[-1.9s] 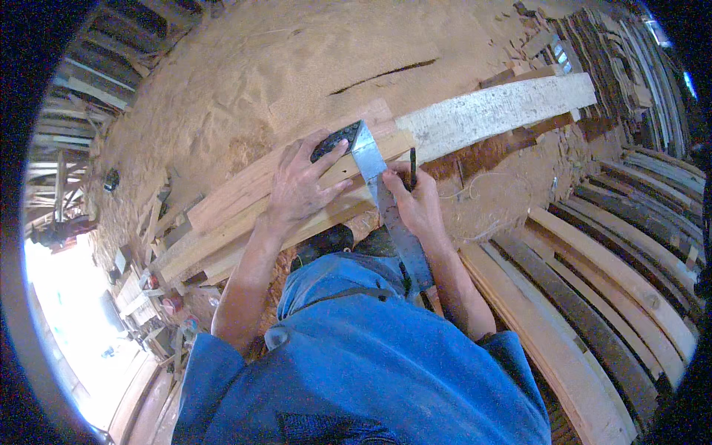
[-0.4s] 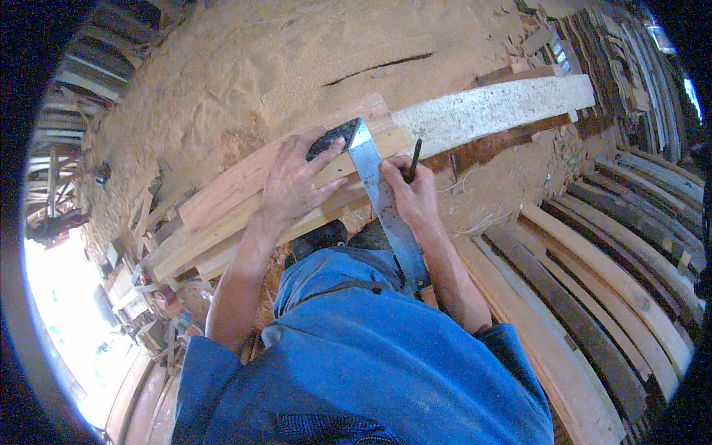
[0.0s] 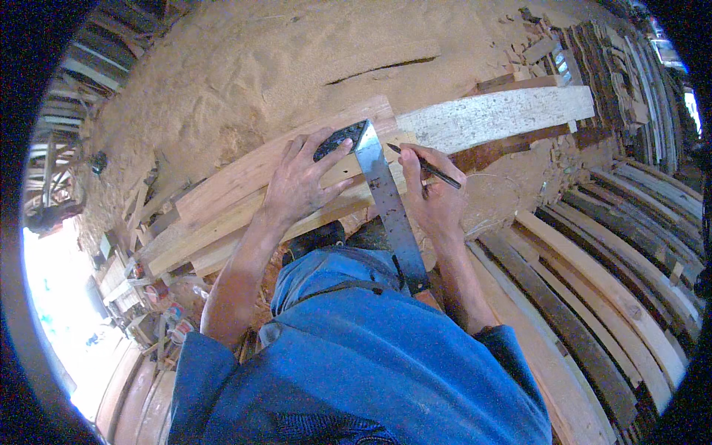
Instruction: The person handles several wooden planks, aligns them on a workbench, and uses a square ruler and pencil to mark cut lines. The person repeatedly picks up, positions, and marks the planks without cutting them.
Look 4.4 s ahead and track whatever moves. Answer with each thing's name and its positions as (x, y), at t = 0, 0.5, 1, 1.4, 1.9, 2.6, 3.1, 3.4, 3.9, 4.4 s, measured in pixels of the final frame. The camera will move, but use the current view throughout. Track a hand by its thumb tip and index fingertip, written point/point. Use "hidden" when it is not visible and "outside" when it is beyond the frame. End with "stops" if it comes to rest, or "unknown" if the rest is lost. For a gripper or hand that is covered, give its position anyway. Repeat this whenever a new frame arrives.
steel try square with black handle: (379, 178) (379, 178) (378, 176) (371, 179) (372, 178) (372, 178) (373, 179) (374, 180) (372, 178) (391, 164)
black marking pen: (425, 166) (420, 157) (418, 162) (405, 168) (407, 166) (408, 164) (441, 180) (416, 154) (430, 172) (424, 164)
left hand: (348, 181)/(350, 142) (348, 181)/(349, 144) (345, 182)/(342, 142) (341, 183)/(333, 144) (344, 182)/(336, 143) (343, 182)/(337, 143) (341, 181)/(335, 144) (340, 184)/(334, 146) (344, 183)/(335, 146) (369, 178)/(362, 128)
right hand: (411, 152)/(407, 149) (400, 146)/(402, 145) (401, 163)/(395, 176) (377, 170)/(374, 173) (378, 170)/(375, 172) (378, 168)/(375, 176) (433, 159)/(417, 165) (402, 146)/(395, 145) (395, 163)/(400, 164) (408, 175)/(408, 167)

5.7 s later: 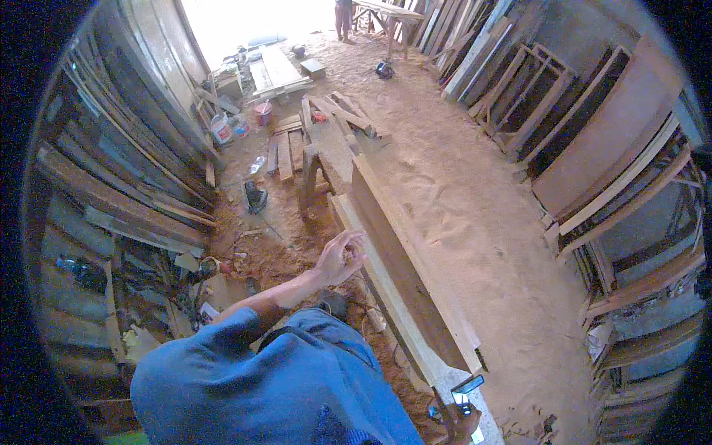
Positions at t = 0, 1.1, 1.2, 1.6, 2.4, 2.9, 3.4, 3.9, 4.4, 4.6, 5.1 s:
steel try square with black handle: (462, 400) (467, 385) stops
black marking pen: hidden hidden hidden hidden (344, 250) (344, 244) (350, 261) (393, 307) (398, 311) (395, 296) (394, 290)
red and black tape measure: (319, 117) (319, 117) (319, 117) (321, 118) (323, 132) (336, 144) (331, 164) (318, 181) (302, 203) (296, 212) (282, 234)
left hand: (360, 255)/(361, 233) (317, 131)/(312, 120) (318, 128)/(316, 118) (322, 128)/(320, 122) (316, 137)/(327, 144) (336, 146)/(340, 153) (332, 162)/(331, 168) (321, 176)/(317, 179) (281, 245)/(275, 242) (292, 239)/(287, 235) (282, 244)/(278, 244)
right hand: (462, 408)/(470, 406) (383, 341)/(386, 345) (375, 339)/(377, 343) (361, 351)/(361, 355) (339, 265)/(338, 283) (342, 257)/(341, 272) (344, 271)/(338, 287) (372, 306)/(368, 323) (387, 302)/(389, 305) (386, 287)/(390, 288) (385, 280)/(388, 287)

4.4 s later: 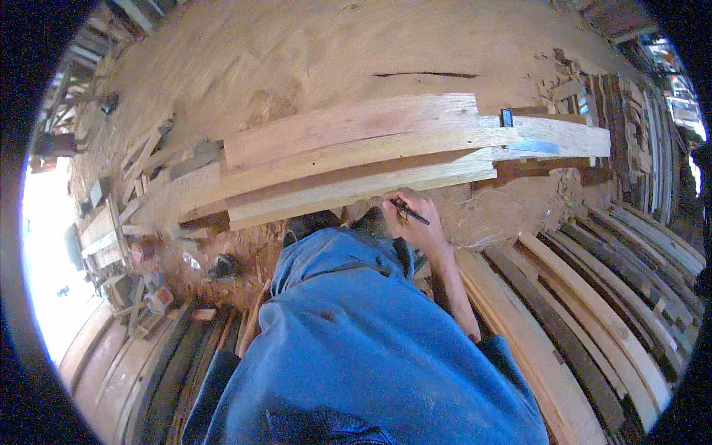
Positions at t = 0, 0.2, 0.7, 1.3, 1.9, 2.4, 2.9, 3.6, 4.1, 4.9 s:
black marking pen: (409, 211) (386, 201) (373, 192) (375, 188) (379, 185) (376, 178) (346, 163) (346, 163) hidden hidden
red and black tape measure: (238, 250) (248, 258) (271, 274) (270, 268) (247, 262) (226, 256) (193, 193) (191, 212) (191, 212) hidden
left hand: (280, 270)/(277, 274) (275, 260)/(270, 263) (280, 270)/(279, 271) (280, 263)/(278, 263) (280, 266)/(282, 269) (226, 248)/(227, 250) (205, 189)/(192, 180) (229, 236)/(233, 225) (261, 215)/(266, 210) (364, 237)/(368, 229)
right hand: (386, 204)/(389, 200) (364, 195)/(365, 189) (351, 186)/(362, 185) (354, 183)/(364, 180) (356, 180)/(366, 177) (355, 192)/(361, 194) (356, 199)/(354, 205) (303, 294)/(305, 290) (335, 354)/(335, 351) (377, 407)/(375, 400)

